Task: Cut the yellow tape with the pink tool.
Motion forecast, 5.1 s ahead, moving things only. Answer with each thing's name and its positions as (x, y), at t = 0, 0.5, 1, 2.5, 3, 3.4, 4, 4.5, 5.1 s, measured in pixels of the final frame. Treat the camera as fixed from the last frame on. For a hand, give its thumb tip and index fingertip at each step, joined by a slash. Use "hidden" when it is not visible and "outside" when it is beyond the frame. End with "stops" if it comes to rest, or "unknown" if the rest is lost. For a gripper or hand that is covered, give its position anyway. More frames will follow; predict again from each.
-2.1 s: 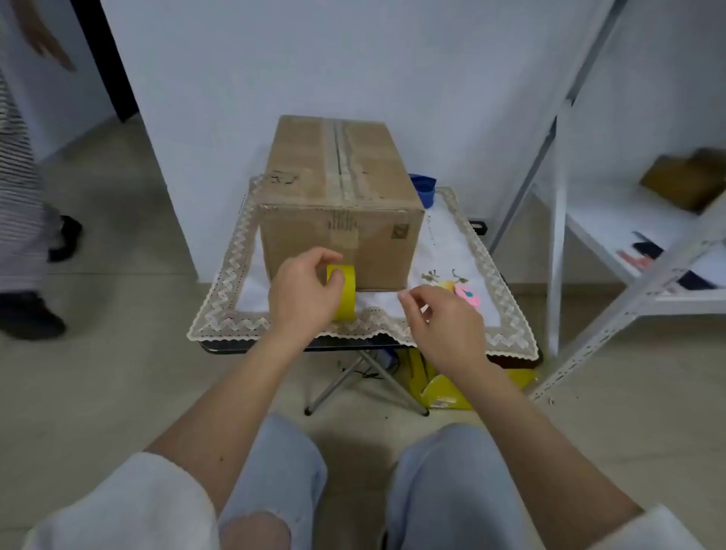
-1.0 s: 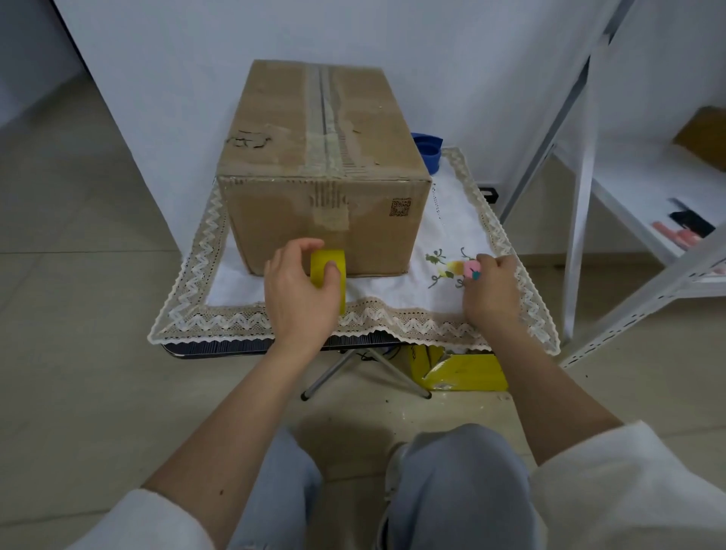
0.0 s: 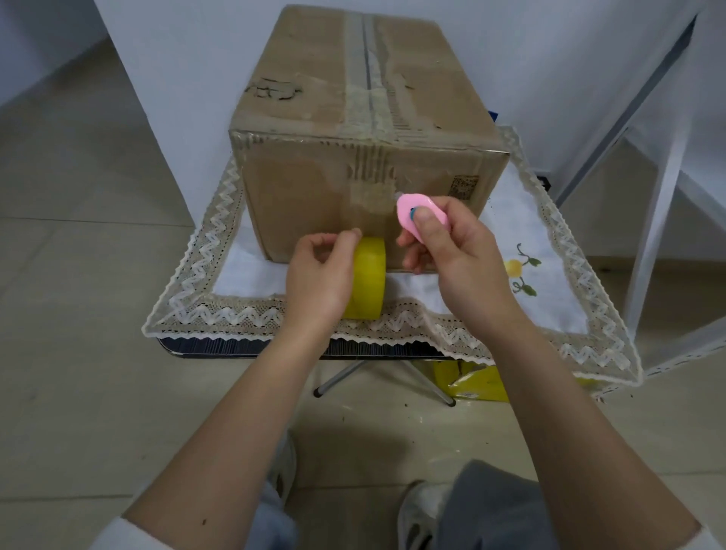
yellow tape roll: (364, 278) (364, 278) (363, 280) (353, 285) (355, 287) (350, 290) (361, 285) (439, 282) (522, 260)
small pink cutter: (422, 217) (409, 227) (387, 237) (356, 242) (389, 243) (397, 246) (428, 235) (502, 237) (563, 263)
left hand: (354, 224)/(345, 235) (357, 232)/(358, 252) (365, 249)/(367, 276) (358, 254)/(358, 284) (357, 259)/(340, 299) (351, 266)/(334, 301) (360, 263)/(360, 302) (441, 279)/(433, 294) (526, 286)/(525, 270)
right hand: (416, 212)/(403, 212) (400, 222)/(398, 221) (387, 235)/(379, 224) (367, 240)/(368, 231) (397, 239)/(401, 239) (400, 240)/(405, 240) (424, 234)/(417, 222) (500, 232)/(497, 215) (555, 252)/(557, 255)

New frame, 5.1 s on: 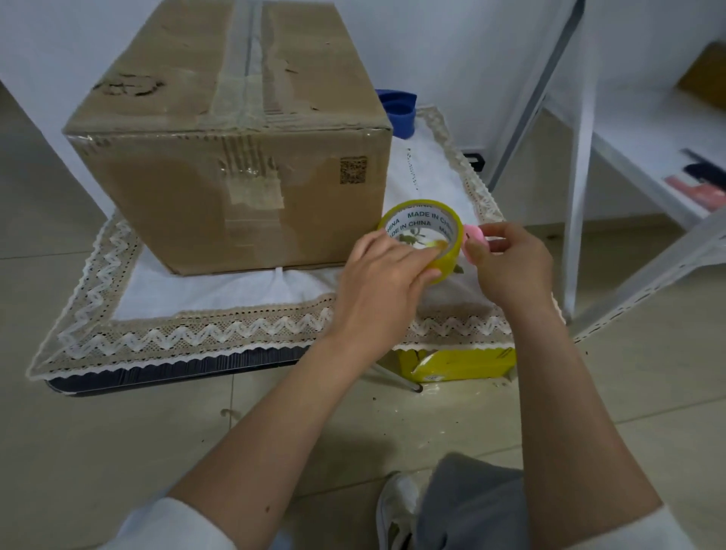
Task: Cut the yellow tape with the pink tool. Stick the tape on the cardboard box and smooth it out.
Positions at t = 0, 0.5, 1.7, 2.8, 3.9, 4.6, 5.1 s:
yellow tape roll: (421, 239) (421, 247) (345, 253) stops
small pink cutter: (475, 237) (469, 256) (470, 267) stops
left hand: (435, 265)/(435, 249) (429, 276)/(431, 265) (226, 143)/(231, 125) (243, 234)/(201, 232) (242, 213)/(196, 233) (220, 139)/(209, 122) (237, 159)/(212, 127)
right hand: (467, 227)/(471, 230) (466, 249)/(470, 246) (353, 150)/(354, 156) (276, 227)/(280, 237) (271, 205)/(285, 232) (246, 144)/(277, 118) (254, 155)/(284, 121)

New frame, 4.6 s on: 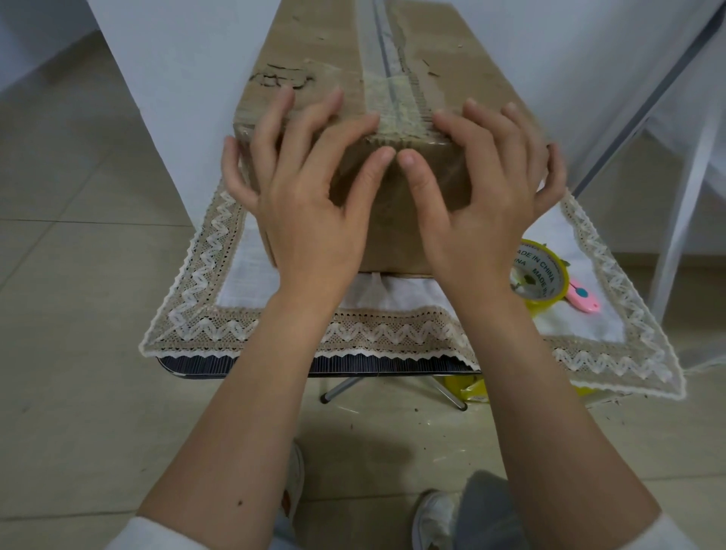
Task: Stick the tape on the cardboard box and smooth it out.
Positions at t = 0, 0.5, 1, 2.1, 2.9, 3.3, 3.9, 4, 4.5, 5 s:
left hand: (388, 139)/(374, 120) (394, 161)/(372, 126) (390, 184)/(367, 122) (365, 238)/(359, 125) (356, 237)/(360, 121) (345, 232)/(355, 118) (381, 202)/(354, 121) (382, 201)/(354, 121) (364, 240)/(353, 120) (435, 293)/(446, 291)
right hand: (410, 147)/(439, 122) (409, 159)/(444, 125) (396, 193)/(450, 126) (384, 188)/(445, 134) (377, 153)/(438, 138) (354, 193)/(438, 135) (397, 191)/(452, 129) (398, 191)/(453, 129) (398, 244)/(454, 132) (519, 234)/(565, 194)

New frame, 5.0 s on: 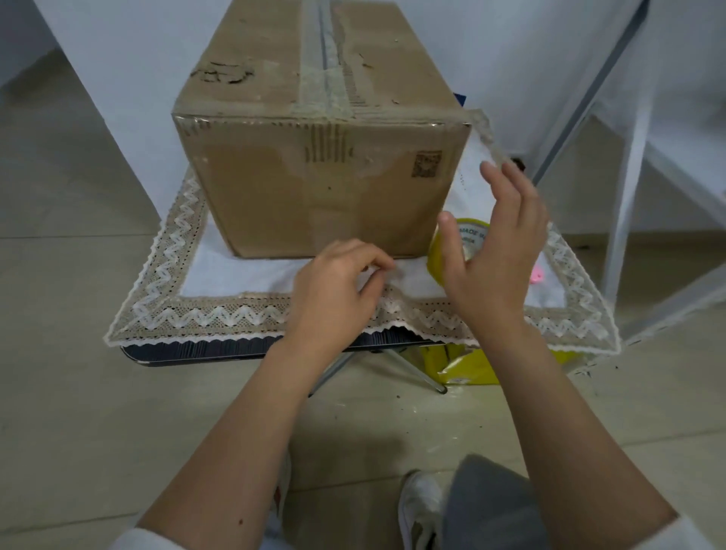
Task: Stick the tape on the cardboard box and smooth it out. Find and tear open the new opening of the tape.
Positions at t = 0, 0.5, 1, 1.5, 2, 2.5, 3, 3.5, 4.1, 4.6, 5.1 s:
yellow tape roll: (462, 249) (462, 249) (462, 249) (487, 256) (511, 230) (508, 232) (502, 233) (491, 237) (490, 236) (490, 234) (482, 226)
left hand: (381, 270)/(391, 268) (443, 267)/(452, 250) (448, 304)/(456, 260) (507, 289)/(504, 248) (521, 259)/(517, 238) (513, 260)/(513, 254) (515, 266)/(507, 263) (510, 273)/(488, 270) (509, 270)/(489, 269) (510, 267)/(489, 266) (502, 256)/(489, 254)
right hand: (449, 209)/(486, 170) (525, 245)/(532, 237) (524, 250)/(517, 252) (527, 262)/(516, 261) (565, 225)/(522, 231) (531, 231)/(508, 220) (536, 247)/(502, 219) (529, 250)/(500, 220) (519, 243)/(491, 236) (519, 248)/(505, 220) (513, 248)/(510, 213)

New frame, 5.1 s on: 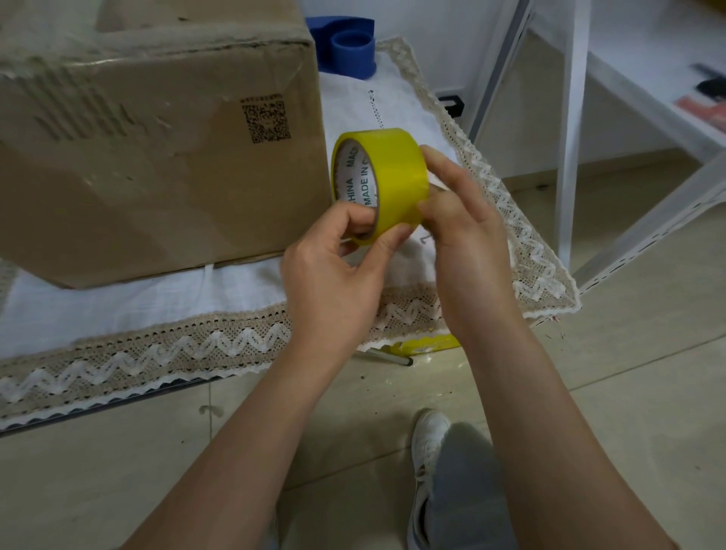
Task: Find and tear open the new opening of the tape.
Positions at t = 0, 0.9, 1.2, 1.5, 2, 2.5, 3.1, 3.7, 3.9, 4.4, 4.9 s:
yellow tape roll: (380, 185) (384, 194) (385, 191) (393, 198) (384, 190) (377, 198) (378, 196) (380, 201) stops
left hand: (405, 222)/(387, 223) (410, 228)/(399, 223) (408, 230)/(394, 226) (415, 235)/(403, 230) (412, 226)/(400, 222) (408, 222)/(390, 223) (408, 225)/(393, 223) (411, 226)/(396, 229) (413, 227)/(395, 231) (419, 232)/(406, 236) (417, 233)/(404, 235)
right hand: (422, 209)/(413, 163) (438, 195)/(435, 199) (438, 199)/(436, 205) (442, 204)/(440, 211) (440, 192)/(438, 191) (424, 198)/(430, 190) (425, 197)/(425, 193) (418, 196)/(426, 181) (415, 198)/(416, 181) (428, 194)/(426, 202) (424, 192)/(420, 194)

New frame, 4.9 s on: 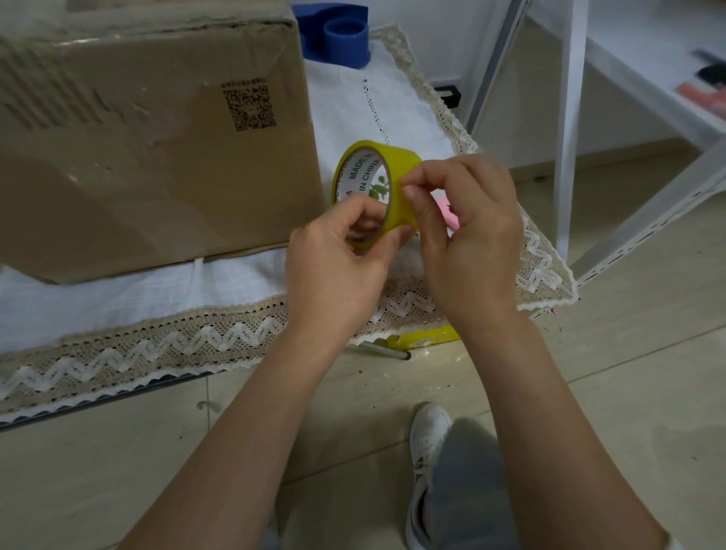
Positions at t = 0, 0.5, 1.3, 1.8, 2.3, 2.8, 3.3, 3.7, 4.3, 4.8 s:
yellow tape roll: (377, 192) (388, 196) (388, 205) (383, 206) (379, 205) (381, 209) (386, 219) (393, 223) stops
left hand: (411, 224)/(396, 226) (407, 211)/(402, 205) (406, 205)/(402, 202) (399, 195)/(394, 198) (395, 191)/(390, 170) (379, 174)/(386, 176) (380, 175)/(387, 179) (399, 188)/(361, 116) (386, 187)/(391, 159) (399, 193)/(390, 151)
right hand: (417, 181)/(413, 184) (414, 184)/(439, 133) (431, 173)/(428, 179) (429, 173)/(423, 180) (424, 179)/(414, 184) (424, 190)/(458, 135) (409, 183)/(451, 175) (413, 181)/(457, 173) (422, 187)/(413, 160) (414, 191)/(414, 166)

